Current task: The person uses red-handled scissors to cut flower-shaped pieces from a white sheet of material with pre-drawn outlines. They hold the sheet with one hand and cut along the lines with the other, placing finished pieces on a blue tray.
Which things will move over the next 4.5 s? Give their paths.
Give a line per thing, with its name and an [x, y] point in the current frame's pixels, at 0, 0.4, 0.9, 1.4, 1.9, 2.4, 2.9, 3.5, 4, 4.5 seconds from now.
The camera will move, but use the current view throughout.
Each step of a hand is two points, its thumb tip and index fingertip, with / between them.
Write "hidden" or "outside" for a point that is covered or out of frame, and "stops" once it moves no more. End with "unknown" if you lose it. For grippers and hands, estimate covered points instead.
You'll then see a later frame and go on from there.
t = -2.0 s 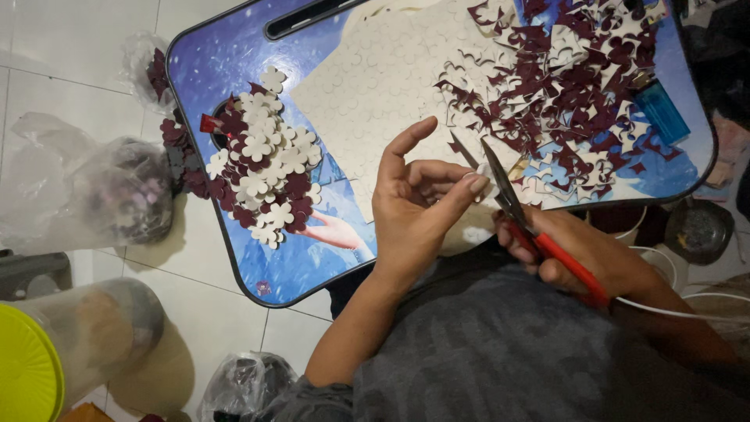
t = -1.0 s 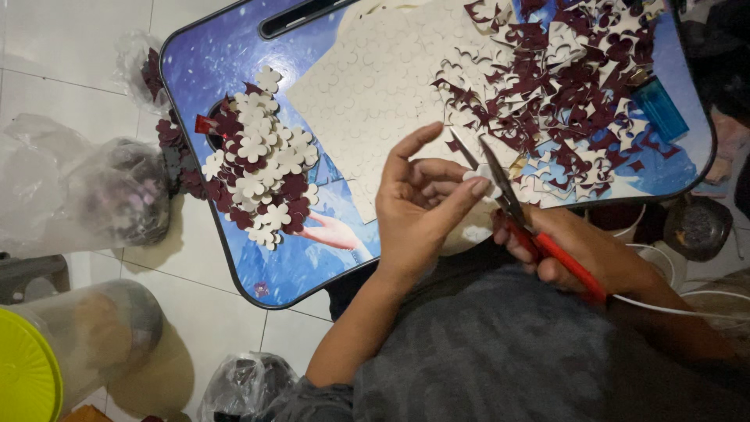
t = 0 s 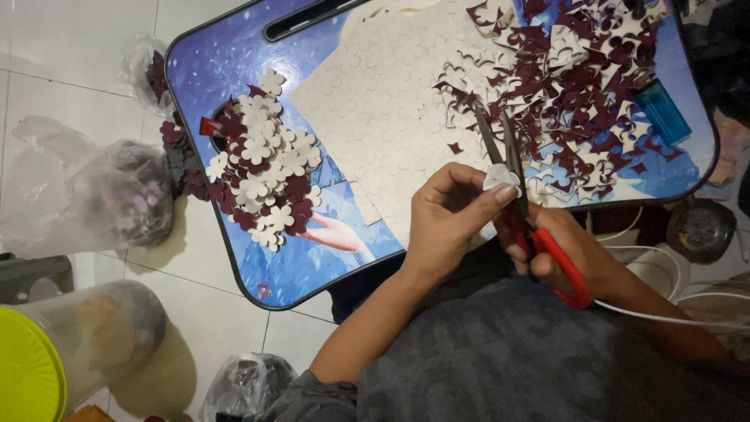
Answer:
white and maroon flower cutout: [502, 182] [504, 187] [499, 188] [494, 190] [492, 191] [487, 190] [479, 184] [485, 188] [483, 189] [471, 185]
left hand: [502, 193]/[492, 187] [501, 191]/[493, 172] [498, 197]/[484, 172] [490, 194]/[481, 173] [492, 196]/[481, 174] [485, 195]/[477, 174] [468, 183]/[469, 167] [482, 190]/[455, 143] [482, 192]/[455, 142] [471, 187]/[434, 131]
right hand: [551, 263]/[512, 241] [551, 262]/[493, 229] [553, 262]/[497, 229] [554, 266]/[489, 213] [545, 261]/[494, 231] [550, 265]/[511, 247] [538, 261]/[501, 241] [545, 273]/[499, 234] [546, 267]/[504, 243] [552, 271]/[517, 250]

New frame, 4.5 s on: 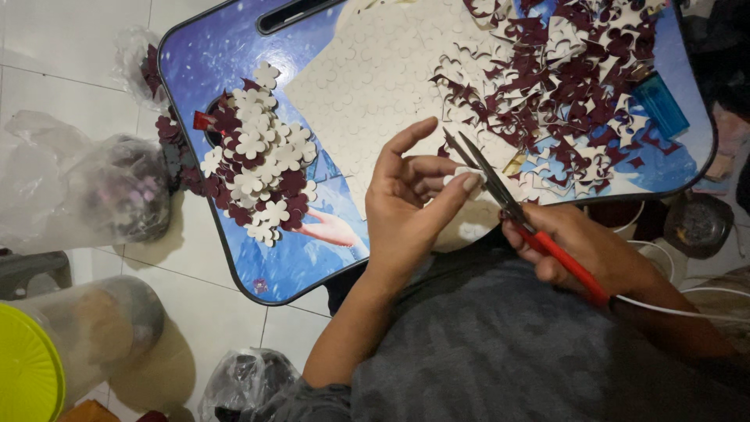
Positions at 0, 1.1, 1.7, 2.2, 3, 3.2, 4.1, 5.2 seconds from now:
white and maroon flower cutout: [468, 179] [478, 181] [469, 175] [476, 179] [468, 181] [467, 182] [480, 183] [503, 185]
left hand: [467, 182]/[430, 125] [485, 195]/[448, 126] [469, 182]/[421, 121] [483, 195]/[434, 122] [463, 185]/[404, 115] [459, 182]/[402, 114] [472, 183]/[449, 136] [487, 186]/[484, 176]
right hand: [548, 266]/[514, 244] [548, 267]/[494, 220] [545, 267]/[506, 239] [546, 269]/[493, 224] [548, 274]/[520, 252] [548, 280]/[524, 254] [552, 268]/[498, 223] [552, 265]/[506, 238]

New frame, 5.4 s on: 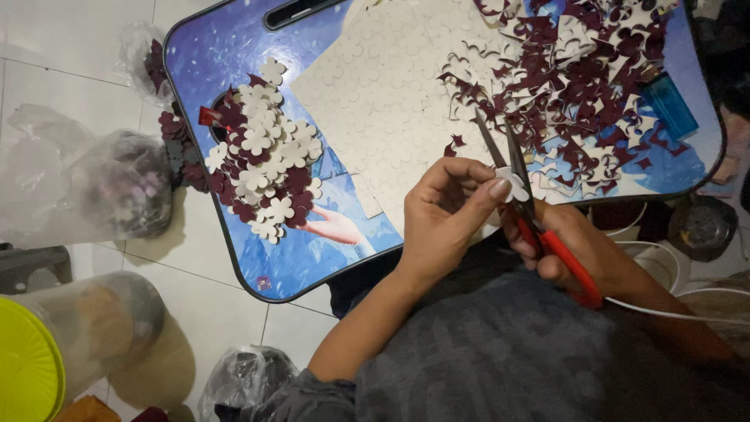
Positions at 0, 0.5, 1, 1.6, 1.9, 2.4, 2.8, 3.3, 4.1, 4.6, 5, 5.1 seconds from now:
red-handled scissors: [529, 216] [533, 213] [529, 221] [527, 219] [523, 217] [523, 218] [530, 205] [555, 185] [623, 165] [619, 150] [621, 147] [636, 146]
white and maroon flower cutout: [511, 184] [514, 188] [507, 195] [499, 195] [495, 193] [490, 186] [489, 181] [512, 188] [513, 202] [509, 203] [483, 188] [380, 154]
left hand: [497, 188]/[492, 179] [506, 192]/[495, 172] [503, 198]/[493, 178] [488, 194]/[486, 179] [483, 191]/[483, 176] [479, 191]/[479, 176] [479, 186]/[470, 152] [502, 203]/[491, 177] [511, 231]/[484, 170] [505, 225]/[487, 171] [477, 205]/[465, 168] [391, 165]/[368, 142]
right hand: [557, 265]/[515, 239] [558, 268]/[510, 236] [562, 263]/[494, 218] [557, 266]/[512, 240] [556, 266]/[520, 247] [554, 271]/[533, 252] [554, 258]/[523, 233] [531, 215]/[528, 214] [536, 210]/[559, 178] [533, 211]/[555, 182] [536, 203]/[555, 177] [551, 196]/[571, 173]

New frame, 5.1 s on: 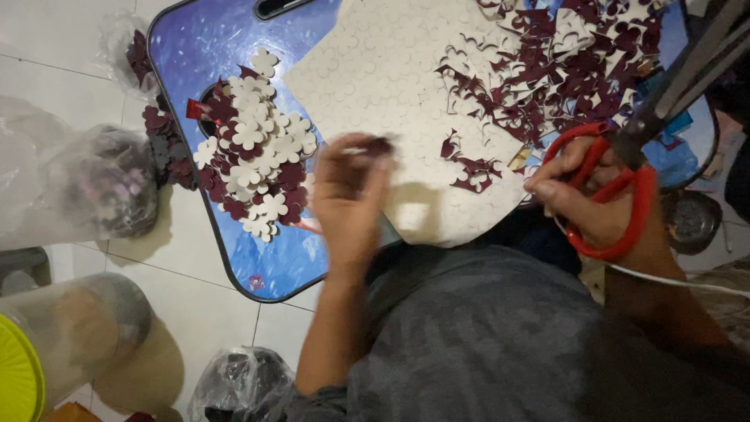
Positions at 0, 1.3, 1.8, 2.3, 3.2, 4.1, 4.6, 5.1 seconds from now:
red-handled scissors: [630, 141] [573, 137] [531, 188] [555, 147] [573, 140] [572, 181] [575, 185] [544, 196]
white and maroon flower cutout: [376, 149] hidden [309, 144] stops
white sheet with flower outlines: [398, 95] [398, 95] [404, 103] [418, 122] [310, 106] [440, 85] [416, 61] [444, 61]
left hand: [388, 160]/[364, 136] [306, 151]/[304, 121] [410, 169]/[357, 124] [424, 153]/[378, 92] [201, 5]/outside [448, 155]/[397, 97] [424, 115]/[332, 45] [421, 125]/[342, 63]
right hand: [547, 191]/[567, 168] [539, 179]/[556, 160] [530, 226]/[565, 194] [547, 184]/[599, 169] [572, 180]/[598, 171] [576, 220]/[563, 210] [576, 233]/[558, 207] [541, 248]/[530, 208]

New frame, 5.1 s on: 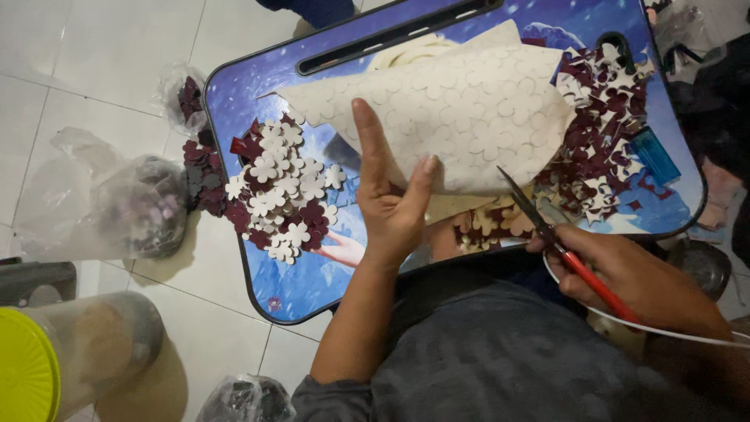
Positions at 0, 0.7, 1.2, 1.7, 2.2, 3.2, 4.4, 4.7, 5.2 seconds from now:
red-handled scissors: [548, 237] [537, 248] [562, 220] [657, 157] [665, 159] [560, 219] [505, 239] [505, 241] [525, 229]
white sheet with flower outlines: [451, 117] [425, 137] [443, 132] [502, 130] [483, 138] [399, 143] [418, 140] [411, 139] [400, 134]
left hand: [432, 166]/[366, 112] [412, 188]/[374, 129] [420, 190]/[402, 142] [522, 250]/[496, 160] [373, 151]/[330, 118] [322, 212]/[310, 175] [330, 227]/[312, 216] [326, 233]/[303, 223] [311, 234]/[278, 222]
right hand: [546, 287]/[536, 249] [536, 294]/[538, 268] [562, 262]/[549, 248] [670, 188]/[586, 194] [678, 168]/[605, 177] [576, 264]/[536, 249] [518, 279]/[488, 264] [520, 286]/[494, 261] [534, 267]/[501, 248]

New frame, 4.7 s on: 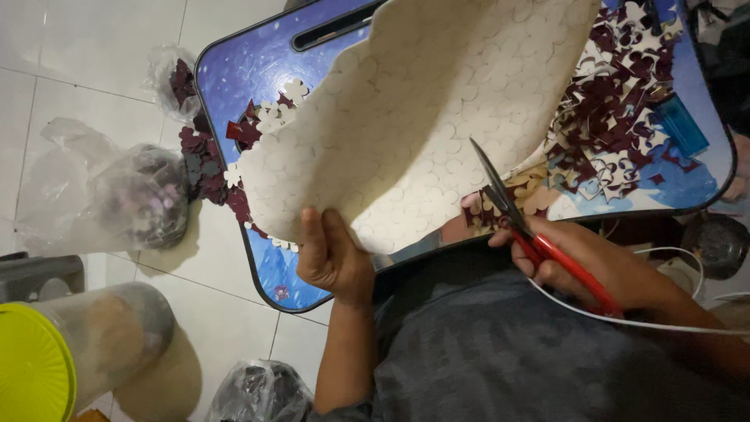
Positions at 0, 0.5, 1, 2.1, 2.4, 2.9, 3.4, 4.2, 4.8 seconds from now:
red-handled scissors: [517, 222] [538, 209] [520, 236] [523, 229] [522, 228] [526, 231] [521, 225] [523, 225] [531, 237]
white sheet with flower outlines: [416, 117] [404, 112] [445, 100] [472, 102] [472, 103] [473, 106] [468, 105] [467, 107] [477, 120]
left hand: [331, 219]/[307, 209] [315, 220]/[281, 209] [374, 195]/[331, 174] [454, 186]/[378, 148] [454, 186]/[379, 148] [454, 184]/[380, 149] [460, 186]/[384, 154] [458, 189]/[377, 151] [441, 190]/[364, 144]
right hand: [535, 268]/[505, 241] [549, 248]/[512, 228] [521, 288]/[503, 248] [522, 269]/[513, 253] [525, 272]/[525, 258] [523, 276]/[534, 265] [526, 263]/[515, 257] [540, 265]/[532, 271] [536, 276]/[554, 279]

